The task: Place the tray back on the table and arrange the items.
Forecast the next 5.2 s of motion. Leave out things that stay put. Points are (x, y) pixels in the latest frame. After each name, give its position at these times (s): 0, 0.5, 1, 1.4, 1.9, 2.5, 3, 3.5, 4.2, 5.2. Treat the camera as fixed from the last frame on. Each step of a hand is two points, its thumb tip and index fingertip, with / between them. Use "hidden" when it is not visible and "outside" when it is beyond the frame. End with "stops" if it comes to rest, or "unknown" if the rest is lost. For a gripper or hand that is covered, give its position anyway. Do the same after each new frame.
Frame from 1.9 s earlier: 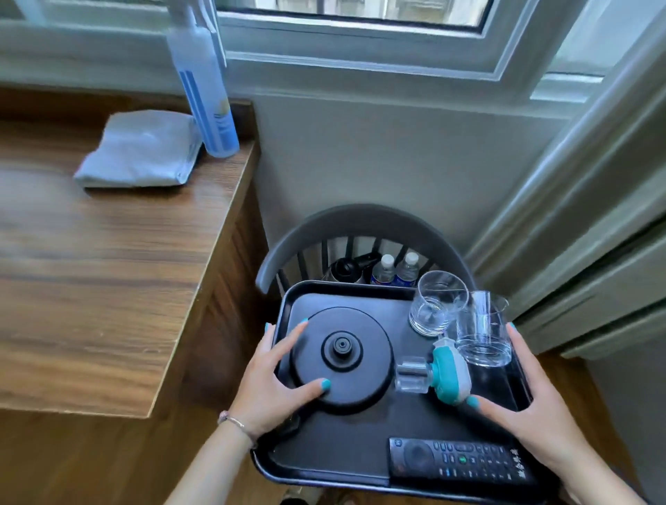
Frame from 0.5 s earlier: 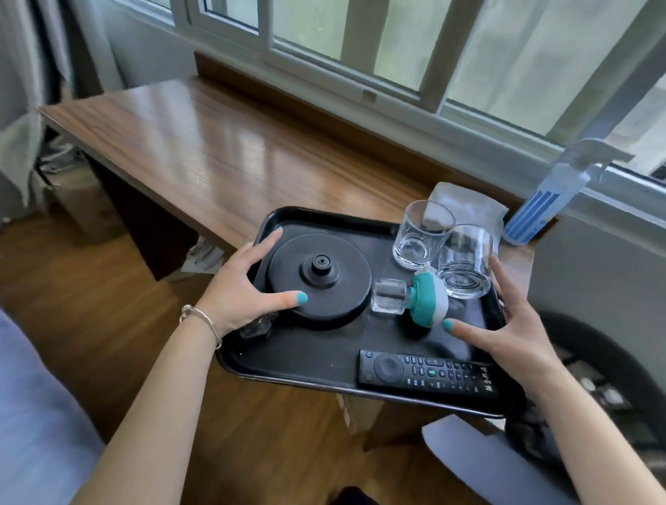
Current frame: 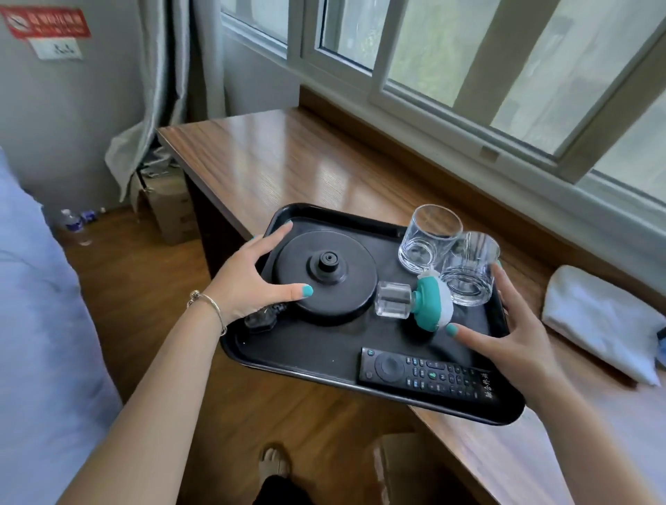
black tray with glasses, kettle base and remote: (375, 314) (308, 205) (219, 141) (194, 117) (237, 102) (278, 110) (286, 109) (285, 111) (275, 113) hidden
left hand: (310, 293)/(294, 222) (259, 194)/(253, 152) (195, 137)/(206, 106) (184, 115)/(201, 90) (228, 89)/(240, 77) (269, 96)/(281, 94) (275, 96)/(288, 97) (281, 105)/(287, 101) (292, 122)/(309, 114) (227, 460)/(224, 457)
right hand: (445, 332)/(487, 261) (369, 232)/(404, 179) (277, 183)/(321, 144) (250, 163)/(289, 127) (280, 147)/(316, 122) (308, 149)/(341, 129) (312, 149)/(347, 132) (305, 136)/(343, 123) (292, 163)/(334, 157) outside

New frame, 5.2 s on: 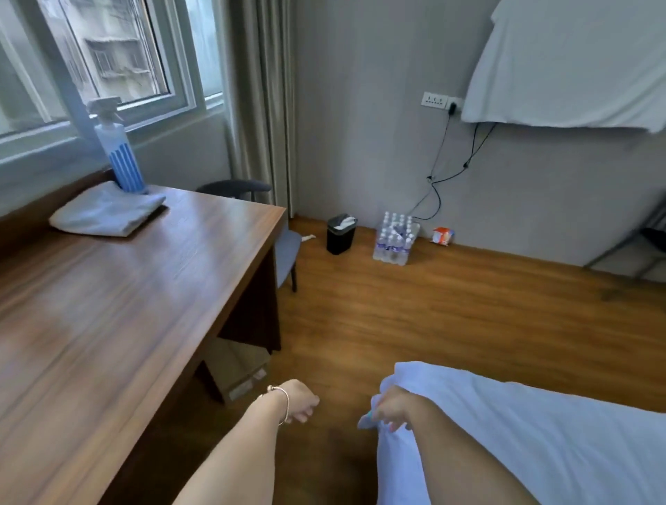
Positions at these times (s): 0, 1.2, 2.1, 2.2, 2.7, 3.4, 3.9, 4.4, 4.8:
gray drawstring hair dryer bag: hidden (251, 237) (251, 237) (251, 237) (254, 235) (256, 246) (264, 246) (267, 232) (255, 194)
left hand: (313, 404)/(312, 411) (331, 255)/(326, 263) (280, 210)/(264, 205) (277, 210)/(257, 200) (264, 220)/(243, 216) (263, 230)/(244, 233) (271, 232)/(260, 232) (276, 221)/(256, 213) (269, 185)/(246, 173)
right hand: (371, 418)/(380, 419) (345, 261)/(346, 259) (289, 201)/(283, 195) (284, 203)/(276, 193) (262, 215)/(257, 204) (259, 226)/(260, 217) (260, 224)/(260, 219) (263, 219)/(260, 212) (257, 177)/(247, 173)

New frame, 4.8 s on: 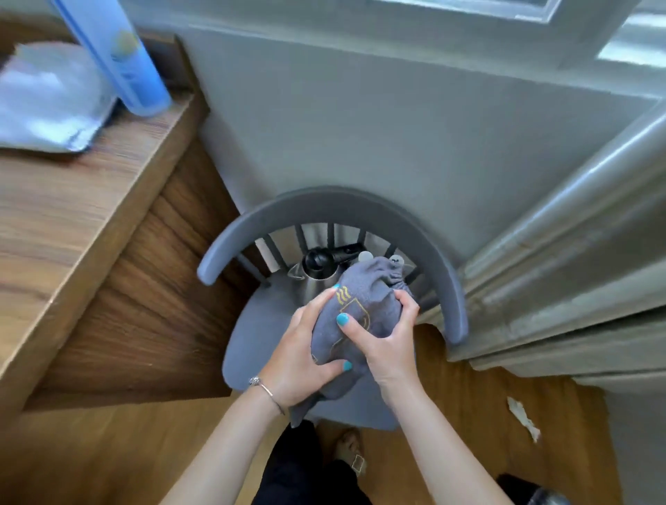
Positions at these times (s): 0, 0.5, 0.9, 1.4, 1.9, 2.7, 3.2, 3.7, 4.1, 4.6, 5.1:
gray drawstring hair dryer bag: (354, 323) (245, 270) outside outside outside outside outside outside outside hidden hidden
left hand: (349, 363)/(340, 288) (218, 342)/(137, 206) outside unknown
right hand: (337, 323)/(384, 288) (144, 286)/(249, 199) outside unknown

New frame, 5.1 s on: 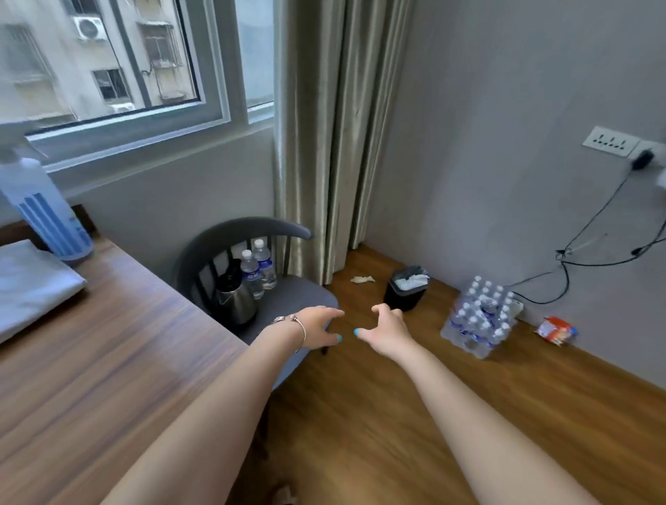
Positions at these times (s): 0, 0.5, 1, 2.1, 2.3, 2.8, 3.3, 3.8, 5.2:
water bottle with blue label: (264, 264) (264, 264) (264, 264) (264, 264) (264, 264) (264, 259) (269, 264) (285, 264) (115, 273)
left hand: (341, 336)/(342, 308) (350, 336)/(340, 343) (336, 303)/(333, 306) (273, 250)/(262, 248) (263, 251)/(254, 245) (260, 251)/(255, 243) (263, 272)/(259, 266) (269, 279)/(259, 279) (104, 395)/outside
right hand: (355, 329)/(372, 308) (370, 342)/(380, 341) (363, 299)/(366, 301) (284, 249)/(275, 239) (269, 249)/(261, 235) (263, 258)/(259, 244) (271, 260)/(264, 247) (288, 256)/(278, 244) (92, 239)/(68, 198)

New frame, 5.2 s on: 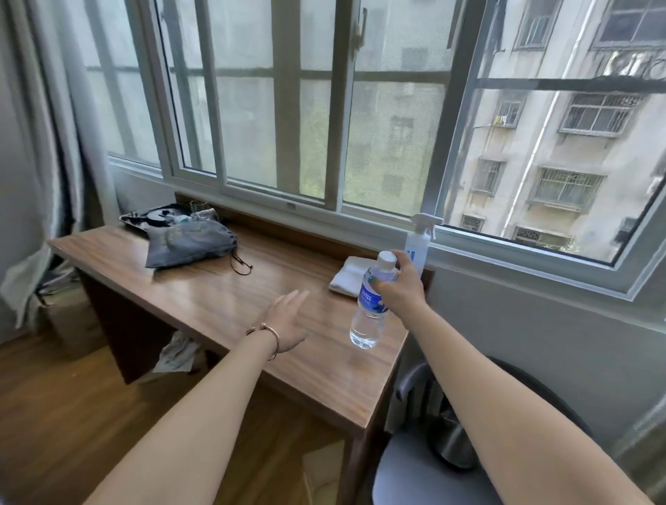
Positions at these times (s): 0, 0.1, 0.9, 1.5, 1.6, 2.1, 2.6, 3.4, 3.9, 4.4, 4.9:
water bottle with blue label: (373, 301) (357, 292) (324, 237) (331, 239) stops
left hand: (306, 330)/(306, 289) (286, 326)/(284, 290) (271, 267)/(282, 250) (288, 260)/(296, 242) (289, 261)/(297, 243) (293, 264)/(301, 246) (312, 297)/(319, 277) (467, 384)/(482, 363) (491, 418)/(491, 383) (495, 428)/(501, 395) (476, 428)/(486, 400)
right hand: (372, 275)/(384, 254) (358, 269)/(368, 248) (316, 217)/(325, 205) (325, 219)/(336, 208) (324, 220)/(334, 211) (328, 228)/(343, 213) (342, 269)/(353, 254) (508, 395)/(522, 388) (506, 425)/(517, 398) (507, 440)/(527, 411) (493, 441)/(506, 421)

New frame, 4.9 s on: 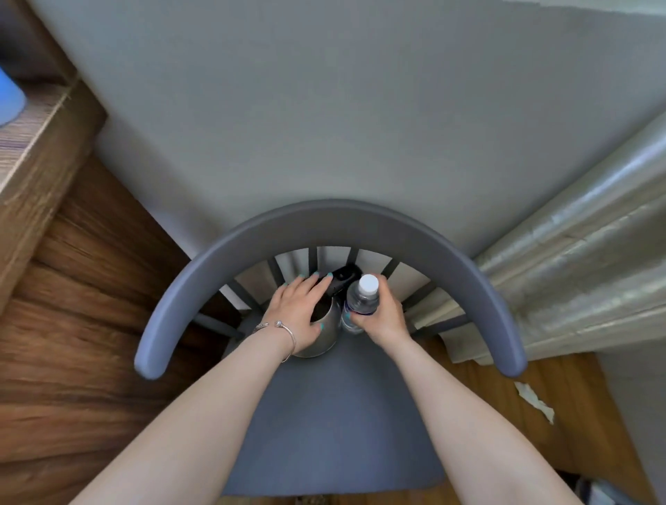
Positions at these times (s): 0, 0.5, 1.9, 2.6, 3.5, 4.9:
water bottle with blue label: (360, 304) (359, 301) hidden hidden outside outside
left hand: (321, 319)/(329, 268) (300, 324)/(302, 261) unknown

